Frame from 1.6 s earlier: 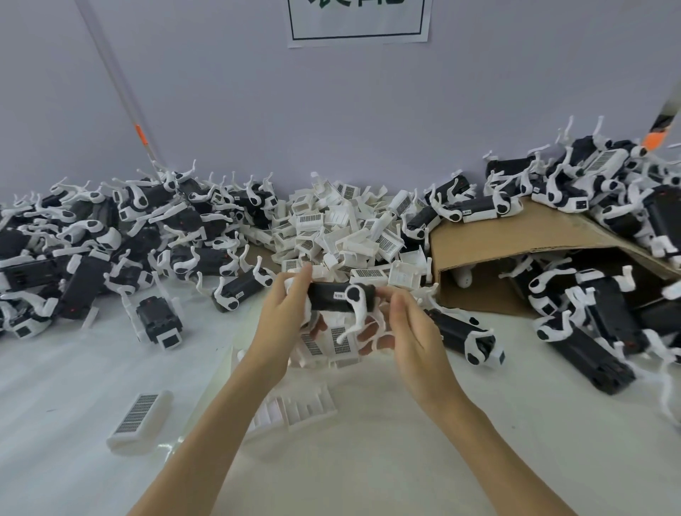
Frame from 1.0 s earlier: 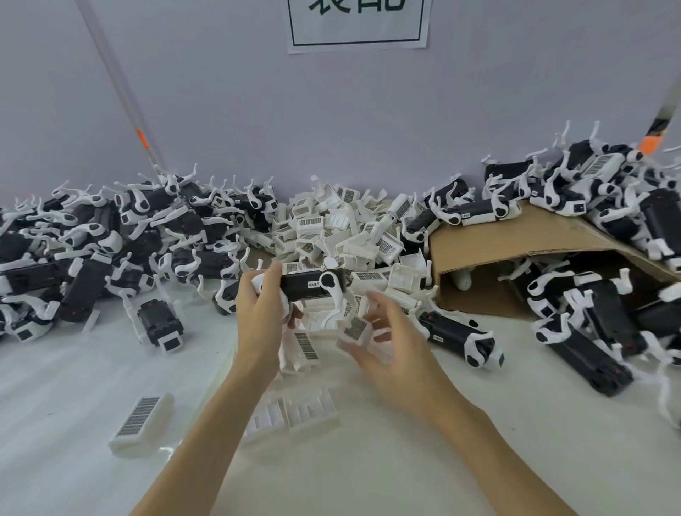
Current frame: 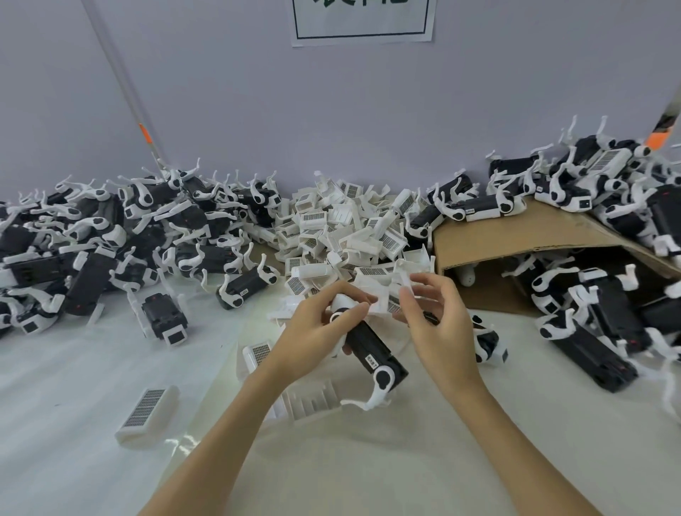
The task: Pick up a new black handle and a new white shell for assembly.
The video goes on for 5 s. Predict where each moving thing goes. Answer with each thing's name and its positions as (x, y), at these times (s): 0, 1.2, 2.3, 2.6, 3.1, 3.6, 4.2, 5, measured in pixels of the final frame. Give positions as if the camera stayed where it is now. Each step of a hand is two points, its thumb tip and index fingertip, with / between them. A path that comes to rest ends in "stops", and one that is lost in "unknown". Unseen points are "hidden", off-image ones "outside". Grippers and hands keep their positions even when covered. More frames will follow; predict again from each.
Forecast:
black handle with white legs: (367, 345) (357, 318) (358, 327) (364, 332) (358, 332) (372, 314) (371, 314) (372, 291)
white shell with grille: (400, 287) (370, 304) (370, 311) (373, 313) (362, 316) (375, 299) (375, 303) (376, 295)
left hand: (364, 305)/(368, 304) (342, 274)/(340, 287) (356, 281)/(349, 293) (360, 287)/(353, 296) (343, 278)/(351, 291) (369, 317)/(368, 286) (369, 315)/(363, 291) (370, 299)/(350, 253)
right hand: (404, 289)/(411, 278) (387, 307)/(364, 294) (380, 325)/(361, 296) (374, 312)/(375, 314) (370, 322)/(356, 295) (369, 327)/(384, 290) (364, 328)/(379, 283) (383, 305)/(391, 269)

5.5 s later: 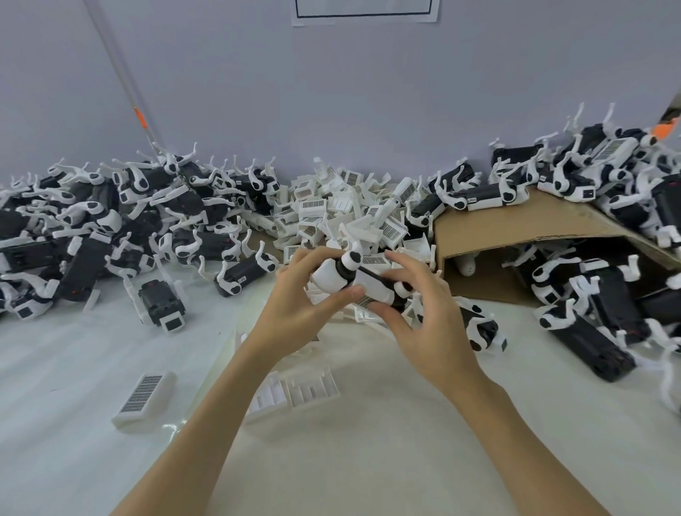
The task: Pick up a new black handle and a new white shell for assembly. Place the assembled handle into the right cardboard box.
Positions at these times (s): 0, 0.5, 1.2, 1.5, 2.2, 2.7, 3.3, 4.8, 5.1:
black handle with white legs: (367, 282) (356, 298) hidden hidden hidden hidden hidden hidden hidden
black handle with white legs: (245, 271) (245, 271) (253, 267) (248, 269) (253, 281) (376, 299) (372, 286) (386, 281) (386, 282)
left hand: (363, 288)/(356, 261) (352, 267)/(348, 282) (287, 281)/(278, 267) (265, 285)/(255, 274) (268, 282)/(258, 276) (378, 308)/(381, 279) (347, 264)/(343, 250) (355, 263)/(361, 245) (370, 297)/(370, 263)
right hand: (370, 301)/(387, 256) (349, 326)/(364, 274) (445, 243)/(417, 253) (404, 281)/(385, 295) (396, 297)/(379, 309) (387, 299)/(395, 271) (398, 275)/(384, 268) (409, 277)/(414, 254) (394, 286)/(418, 246)

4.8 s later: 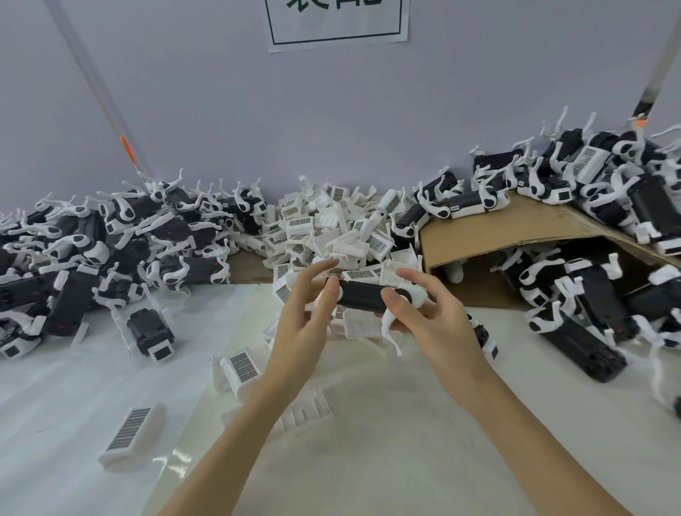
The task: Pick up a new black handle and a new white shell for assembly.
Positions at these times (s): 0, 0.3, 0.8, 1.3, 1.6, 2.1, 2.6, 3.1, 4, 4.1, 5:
black handle with white legs: (367, 297) (368, 298) (357, 300) (358, 277) (353, 291) (360, 295) (351, 301) (306, 326) (303, 281) (305, 281) (326, 291)
white shell with grille: hidden hidden hidden hidden hidden hidden hidden hidden (356, 330) (359, 331) (423, 287)
left hand: (337, 281)/(343, 262) (357, 313)/(354, 279) (339, 312)/(327, 284) (357, 298)/(357, 279) (357, 322)/(347, 271) (362, 312)/(354, 259) (285, 259)/(334, 276) (225, 266)/(278, 306) (280, 268)/(283, 283) (281, 268)/(285, 282) (310, 270)/(302, 284)
right hand: (390, 292)/(396, 267) (377, 301)/(399, 260) (362, 326)/(379, 264) (376, 301)/(361, 272) (371, 318)/(363, 283) (378, 319)/(361, 289) (377, 305)/(376, 275) (324, 367)/(339, 305) (362, 352)/(362, 343) (362, 347)/(366, 338) (399, 289)/(406, 282)

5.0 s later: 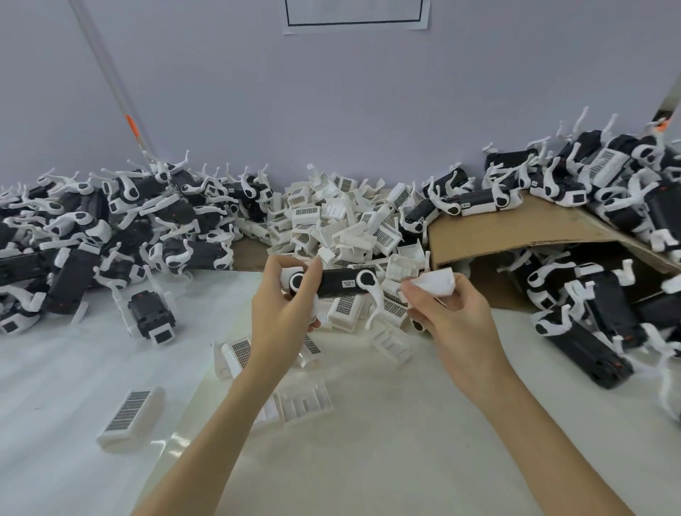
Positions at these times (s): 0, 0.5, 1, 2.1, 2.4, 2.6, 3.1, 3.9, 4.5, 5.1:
black handle with white legs: (334, 282) (365, 322) (370, 320) (382, 315) (382, 315) (382, 313) (381, 317) (367, 322) (374, 311) (374, 312)
white shell with grille: (433, 283) (371, 311) (376, 307) (387, 302) (389, 304) (389, 300) (394, 292) (371, 306) (379, 298) (380, 301)
left hand: (319, 260)/(309, 274) (356, 289)/(351, 293) (354, 286)/(366, 292) (373, 323)/(373, 283) (371, 323)/(374, 284) (371, 320)/(377, 279) (375, 305)/(363, 251) (327, 268)/(349, 276) (371, 316)/(372, 283) (373, 318)/(373, 287)
right hand: (409, 285)/(415, 277) (372, 315)/(363, 286) (363, 338)/(381, 304) (372, 333)/(392, 300) (370, 332)/(399, 308) (372, 326)/(393, 299) (394, 296)/(392, 280) (359, 339)/(370, 301) (372, 324)/(393, 293) (398, 291)/(371, 293)

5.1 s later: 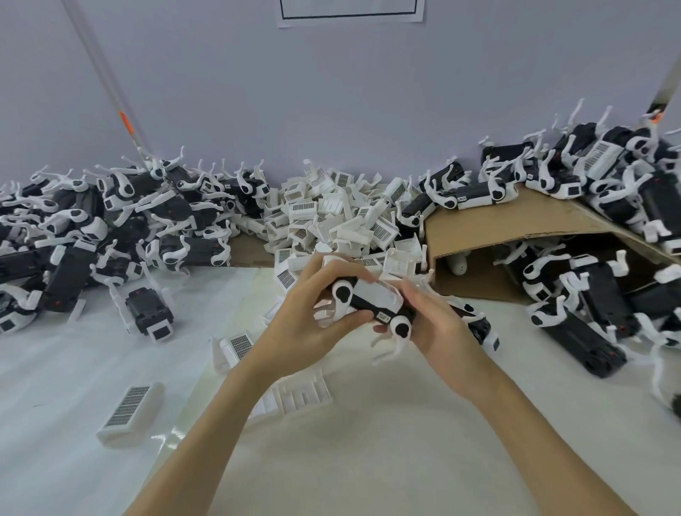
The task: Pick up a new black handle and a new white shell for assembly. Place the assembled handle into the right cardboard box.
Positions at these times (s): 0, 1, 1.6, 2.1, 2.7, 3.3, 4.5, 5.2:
black handle with white legs: (371, 305) (366, 290) (363, 305) (363, 306) (370, 304) (358, 293) hidden hidden
white shell with grille: (377, 294) (368, 302) (369, 314) (365, 299) (375, 294) (366, 289) hidden hidden
black handle with white legs: (150, 312) (150, 312) (150, 312) (150, 312) (150, 312) (150, 312) (150, 312) (236, 266)
left hand: (370, 311)/(370, 280) (356, 296)/(352, 273) (366, 300)/(356, 283) (354, 284)/(349, 265) (357, 271)/(343, 260) (336, 274)/(335, 254) (227, 283)/(206, 283) (247, 258)/(255, 247)
right hand: (395, 284)/(367, 286) (369, 312)/(383, 265) (356, 328)/(367, 276) (367, 321)/(389, 258) (364, 321)/(386, 249) (369, 315)/(372, 292) (399, 271)/(381, 277) (378, 300)/(365, 308)

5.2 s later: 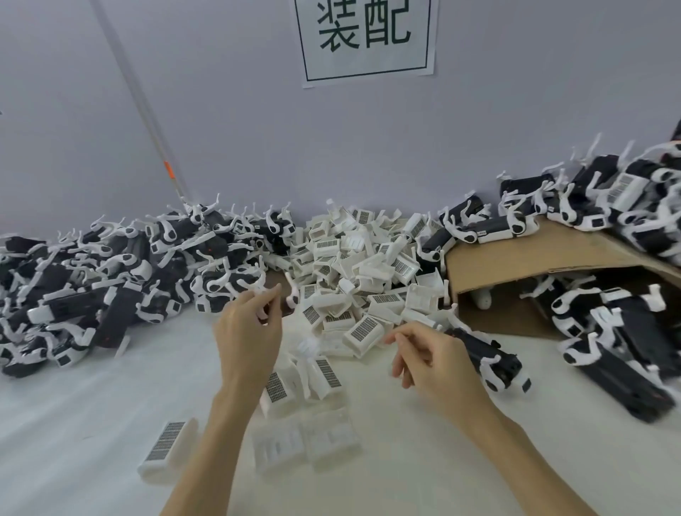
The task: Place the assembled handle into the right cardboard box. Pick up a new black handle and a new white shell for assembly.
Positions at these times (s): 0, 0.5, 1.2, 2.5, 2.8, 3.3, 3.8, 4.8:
black handle with white legs: (266, 306) (378, 328) (394, 342) (368, 345) (375, 343) (374, 337) (381, 337) (371, 317)
left hand: (275, 297)/(283, 287) (365, 316)/(376, 298) (373, 344)/(380, 303) (407, 360)/(366, 305) (384, 337)/(385, 302) (341, 307)/(363, 296) (408, 356)/(375, 299) (348, 301)/(345, 303)
right hand: (401, 337)/(388, 345) (408, 316)/(391, 317) (437, 307)/(380, 335) (375, 369)/(371, 322) (379, 359)/(374, 320) (380, 358)/(376, 320) (390, 362)/(375, 322) (386, 343)/(399, 294)

